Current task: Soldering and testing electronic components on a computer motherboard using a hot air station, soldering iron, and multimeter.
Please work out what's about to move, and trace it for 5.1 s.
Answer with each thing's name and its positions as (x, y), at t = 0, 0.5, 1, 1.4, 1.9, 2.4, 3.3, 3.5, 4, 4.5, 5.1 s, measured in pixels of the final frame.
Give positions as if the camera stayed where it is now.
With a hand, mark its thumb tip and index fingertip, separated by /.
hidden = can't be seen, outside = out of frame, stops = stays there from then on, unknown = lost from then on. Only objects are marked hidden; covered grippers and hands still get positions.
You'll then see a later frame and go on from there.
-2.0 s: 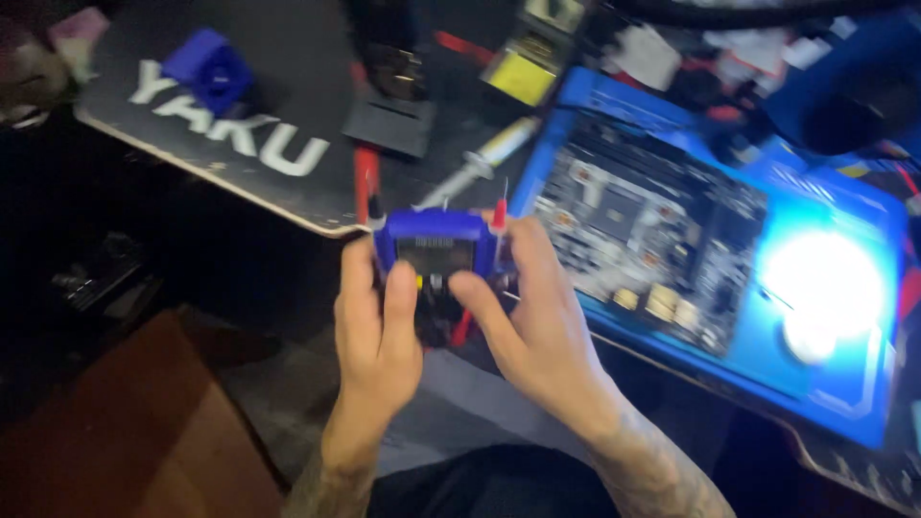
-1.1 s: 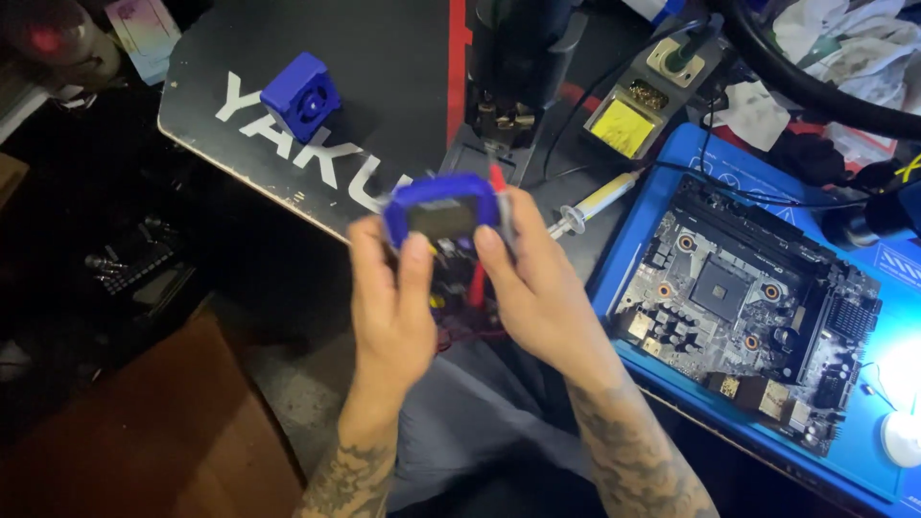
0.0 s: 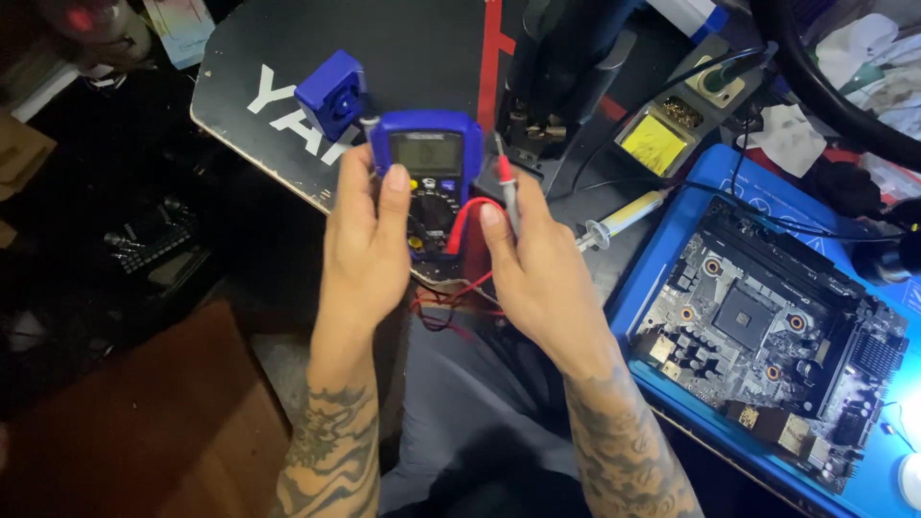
blue digital multimeter: (427, 184) (444, 205) (461, 230) stops
red-tipped test probe with red lead: (509, 196) (533, 203) (538, 228) (571, 306) (728, 493) outside outside outside outside outside outside
black-tipped test probe with black lead: (370, 137) (393, 161) (407, 149) (361, 328) (551, 437) (756, 414) (779, 407) (780, 400) (753, 403) (747, 397) (755, 390)
left hand: (399, 168)/(404, 151) (397, 186)/(401, 175) (407, 177)/(386, 137) (375, 336)/(375, 301) outside/(569, 443) (789, 420)/(823, 390) (801, 416)/(820, 388) (804, 421)/(832, 389) (777, 409)/(789, 408) (771, 404)/(771, 411) (785, 401)/(781, 404)
right hand: (485, 209)/(496, 173) (514, 222)/(532, 167) (523, 262)/(561, 167) (563, 339)/(530, 293) outside/(717, 461) outside outside/(823, 499) outside/(806, 506) outside/(789, 497) outside/(779, 490) outside/(787, 499)

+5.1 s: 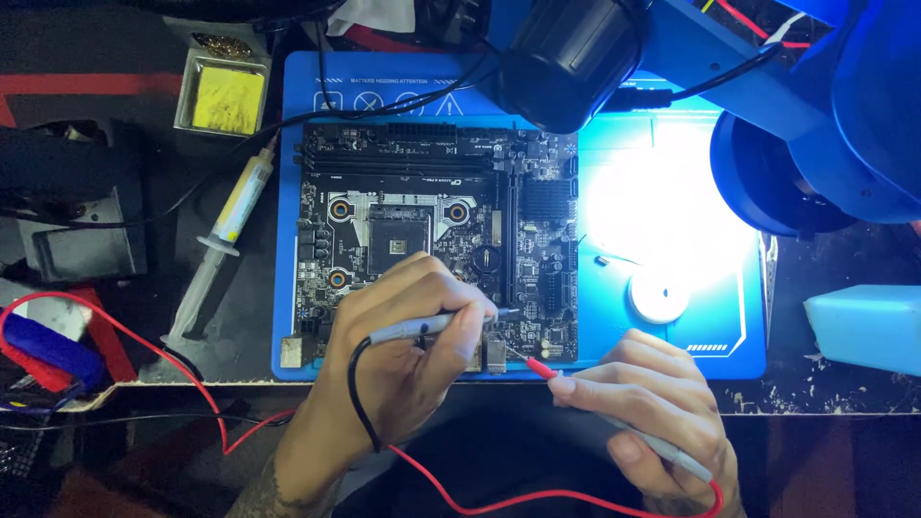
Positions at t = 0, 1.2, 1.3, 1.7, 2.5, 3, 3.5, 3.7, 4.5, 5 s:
red-tipped test probe with red lead: (613, 417) (607, 439) (606, 438) (604, 439) (605, 444) (599, 451) stops
black-tipped test probe with black lead: (435, 322) (457, 316) (449, 317) (451, 318) (449, 314) (472, 318) (483, 334) (479, 335) (462, 329) (474, 346)
left hand: (475, 312)/(478, 313) (501, 325)/(482, 325) (494, 324)/(478, 325) (491, 326)/(479, 330) (494, 333)/(483, 332) (508, 338)/(488, 337) (503, 352)/(496, 336) (501, 358)/(491, 345) (496, 343)/(490, 338) (497, 357)/(491, 345)
right hand: (615, 440)/(567, 380) (606, 452)/(560, 404) (603, 457)/(558, 403) (594, 454)/(554, 403) (606, 471)/(565, 402) (596, 471)/(553, 415) (595, 454)/(565, 411) (594, 463)/(560, 410) (595, 473)/(551, 416) (594, 473)/(555, 414)

